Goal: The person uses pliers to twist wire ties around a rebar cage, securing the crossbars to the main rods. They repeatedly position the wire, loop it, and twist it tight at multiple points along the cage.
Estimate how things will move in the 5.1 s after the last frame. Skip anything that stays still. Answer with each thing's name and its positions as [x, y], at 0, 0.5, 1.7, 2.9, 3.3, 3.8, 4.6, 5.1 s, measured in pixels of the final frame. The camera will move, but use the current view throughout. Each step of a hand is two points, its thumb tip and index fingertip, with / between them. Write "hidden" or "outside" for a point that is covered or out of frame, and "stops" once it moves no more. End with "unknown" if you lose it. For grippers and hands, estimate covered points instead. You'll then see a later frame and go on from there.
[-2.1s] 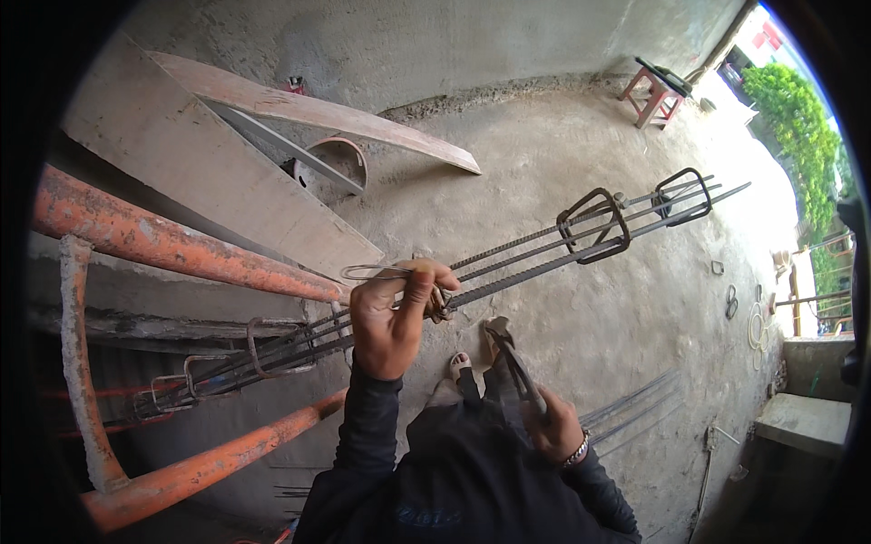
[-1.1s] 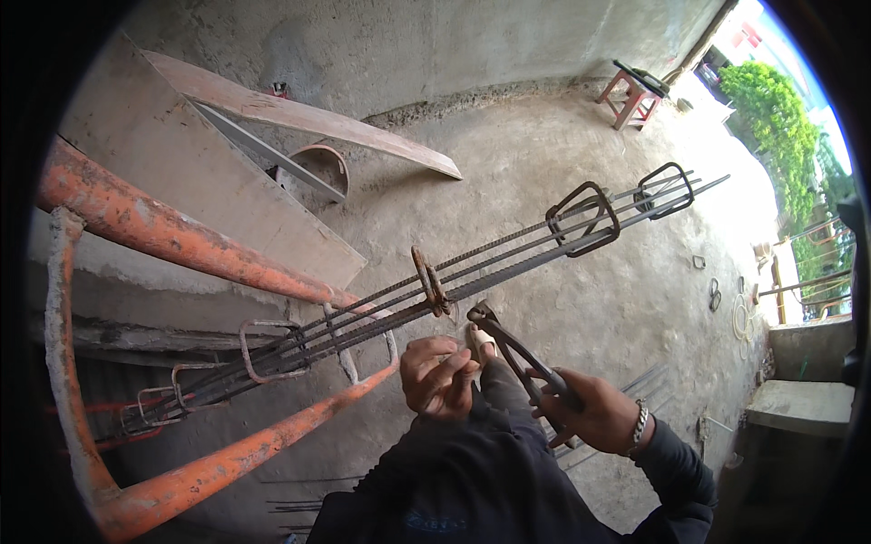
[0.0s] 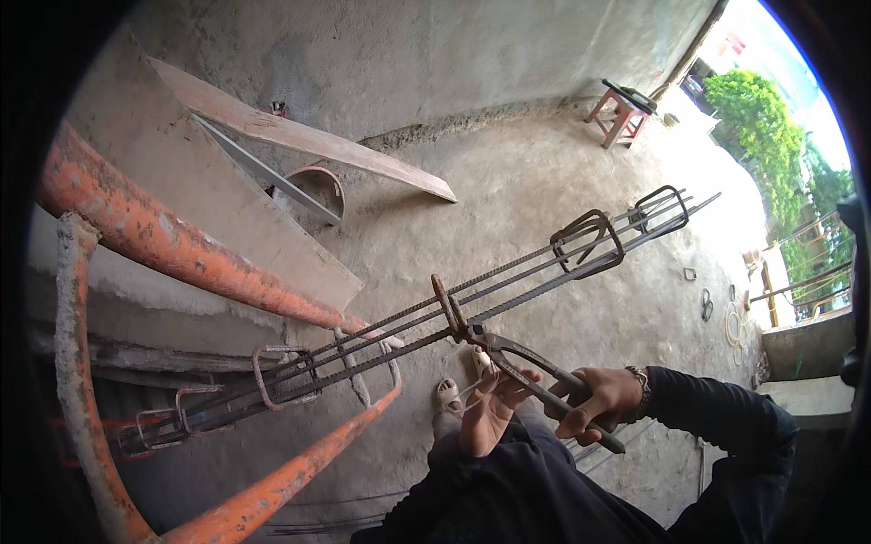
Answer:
dark steel pincer pliers: [542, 379] [544, 315] [530, 346] [533, 371] [541, 357] [524, 377] [505, 390] [553, 419]
bunch of thin tie wires: [487, 389] [539, 315] [524, 348] [528, 380] [528, 359] [518, 371] [504, 378] [564, 421]
left hand: [483, 397]/[515, 361] [519, 296]/[527, 270] [543, 318]/[550, 324] [501, 320]/[538, 323] [513, 303]/[512, 331] [508, 312]/[502, 346] [503, 331]/[489, 367] [529, 375]/[553, 391]
right hand: [559, 434]/[561, 429] [601, 336]/[601, 302] [574, 372]/[568, 337] [561, 420]/[587, 428] [578, 377]/[586, 361] [540, 417]/[520, 405] [524, 430]/[503, 416] [556, 447]/[539, 463]

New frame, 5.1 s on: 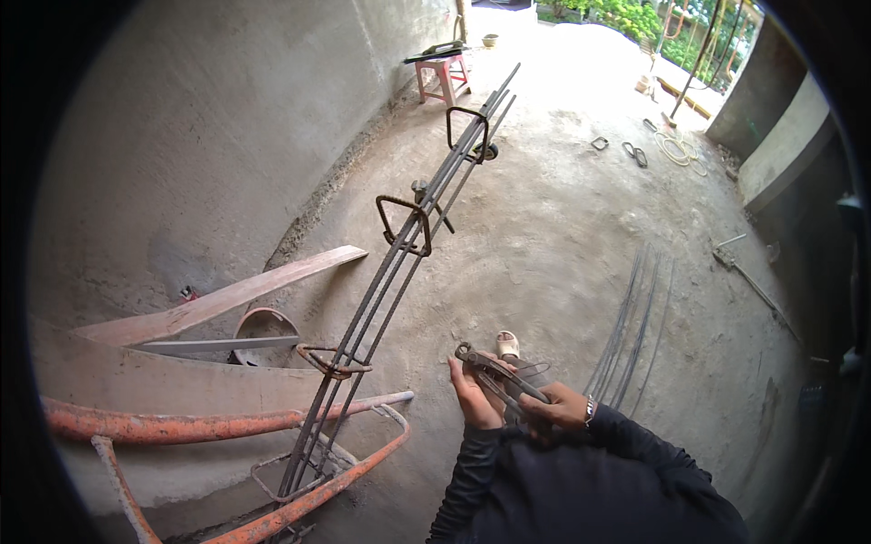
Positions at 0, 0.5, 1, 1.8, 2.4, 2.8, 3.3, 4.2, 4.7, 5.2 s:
dark steel pincer pliers: [501, 378] [559, 348] [612, 382] [574, 343] [450, 414] [302, 390] [288, 424] [283, 448] [287, 423] [279, 452]
bunch of thin tie wires: [514, 373] [519, 360] [533, 375] [533, 482] outside outside outside [348, 540] [352, 536] [376, 535]
left hand: [447, 360]/[483, 356] [485, 346]/[491, 348] [530, 372]/[532, 374] [526, 479]/[531, 472] outside outside outside [347, 534]/[352, 532] [348, 527]/[354, 526] [373, 526]/[380, 527]
right hand: [519, 400]/[523, 421] [558, 365]/[551, 383] [622, 392]/[593, 390] [549, 325]/[541, 316] [429, 373]/[429, 350] [290, 367]/[294, 358] [310, 344]/[316, 339] [315, 367]/[323, 355] [312, 352]/[318, 343] [308, 382]/[312, 367]

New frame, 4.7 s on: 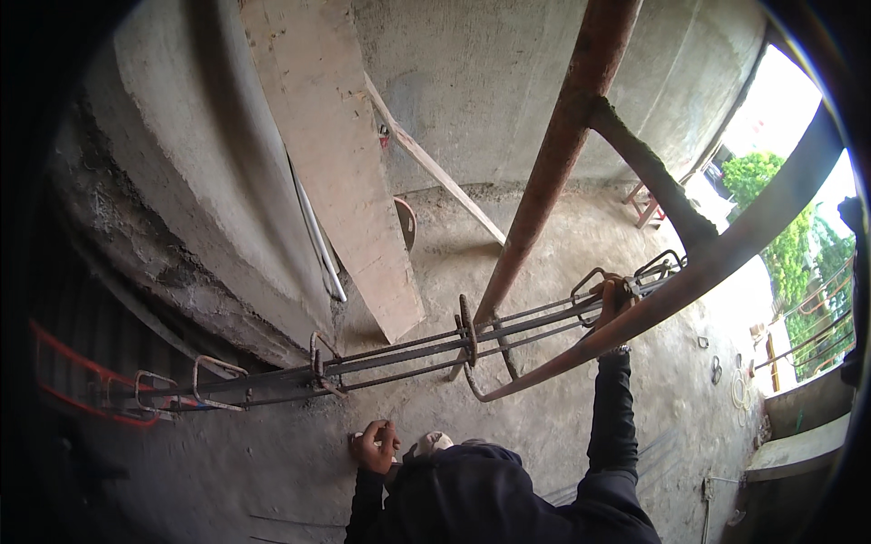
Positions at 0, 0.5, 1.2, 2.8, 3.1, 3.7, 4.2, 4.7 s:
dark steel pincer pliers: [612, 299] [584, 308] [583, 326] stops
bunch of thin tie wires: [381, 435] [410, 454] [367, 450] [227, 362] [245, 355] [278, 361] [509, 433] [584, 481]
left hand: [391, 425]/[392, 429] [420, 443]/[420, 448] [324, 421]/[336, 427] [179, 352]/[185, 341] [185, 346]/[196, 337] [221, 323]/[233, 320] [402, 376]/[414, 368] [594, 450]/[581, 443]
right hand: [605, 281]/[601, 280] [587, 293]/[600, 288] [410, 446]/[403, 435] [285, 388]/[285, 379] [319, 378]/[316, 375] [338, 398]/[333, 385] [502, 463]/[500, 460] [570, 519]/[559, 512]

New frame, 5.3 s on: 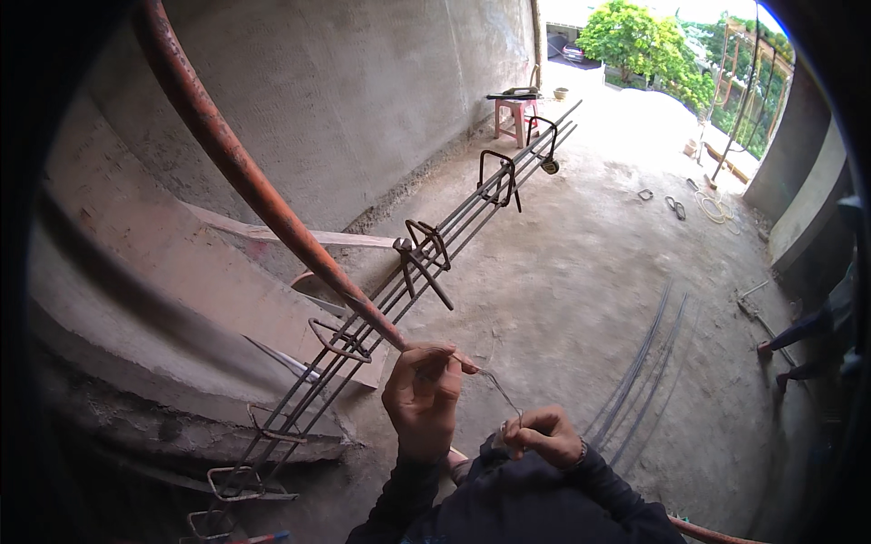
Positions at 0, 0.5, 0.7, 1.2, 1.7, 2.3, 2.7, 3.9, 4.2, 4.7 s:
bunch of thin tie wires: [493, 381] [470, 376] [465, 360] [503, 369] [487, 361] [489, 361] [507, 342] [484, 350] [501, 337] [519, 337]
left hand: [454, 365]/[448, 347] [460, 340]/[458, 325] [451, 333]/[447, 320] [478, 343]/[477, 336] [473, 358]/[467, 338] [483, 356]/[476, 347] [515, 349]/[506, 339] [482, 359]/[482, 355] [502, 357]/[504, 353] [523, 360]/[524, 358]
right hand: [519, 434]/[507, 435] [491, 424]/[475, 434] [490, 407]/[476, 419] [521, 400]/[500, 404] [509, 398]/[504, 378] [505, 386]/[495, 370] [530, 383]/[530, 365] [500, 391]/[495, 376] [518, 377]/[507, 367] [546, 372]/[529, 372]

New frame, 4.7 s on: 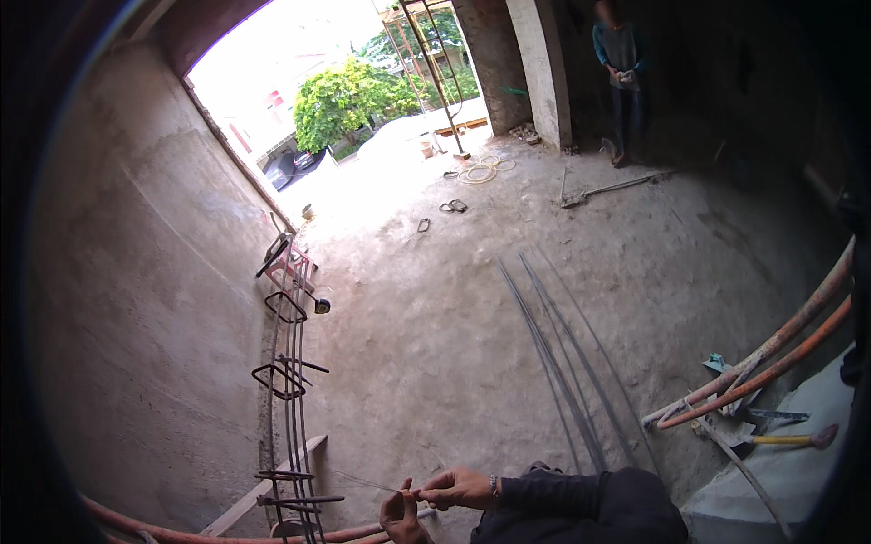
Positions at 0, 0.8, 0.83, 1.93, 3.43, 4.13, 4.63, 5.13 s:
bunch of thin tie wires: [385, 487] [405, 470] [402, 469] [447, 517] outside outside outside outside
left hand: [409, 495]/[409, 491] [410, 482]/[411, 482] [409, 482]/[410, 482] [442, 511]/[436, 508] outside outside outside outside
right hand: [425, 493]/[419, 499] [431, 490]/[426, 493] [430, 491]/[425, 494] [462, 522]/[462, 518] outside outside outside outside

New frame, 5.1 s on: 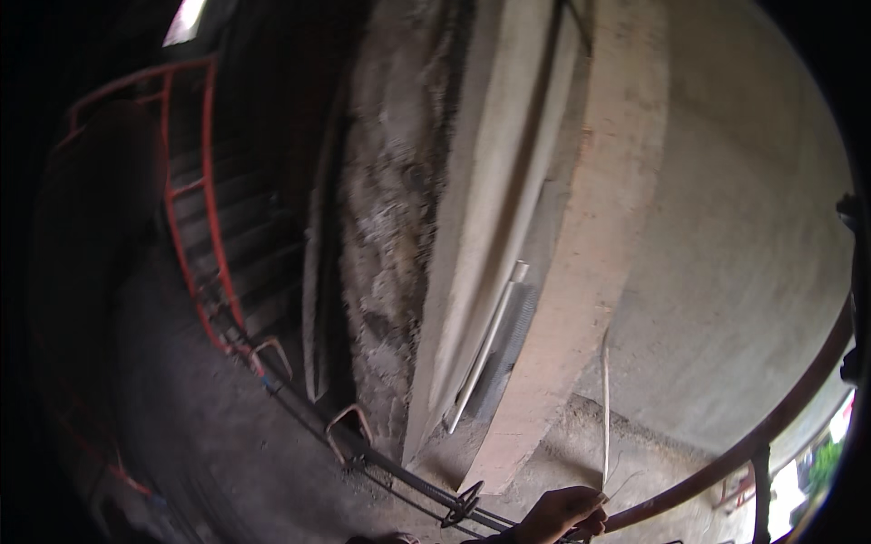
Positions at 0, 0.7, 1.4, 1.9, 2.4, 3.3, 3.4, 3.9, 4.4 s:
bunch of thin tie wires: [604, 500] outside outside outside outside [279, 530] [263, 528] outside [251, 542]
left hand: [599, 502]/[604, 504] outside [384, 514]/[402, 509] outside outside [256, 516]/[272, 522] [246, 506]/[255, 509] [253, 531]/[271, 534] [226, 511]/[242, 523]

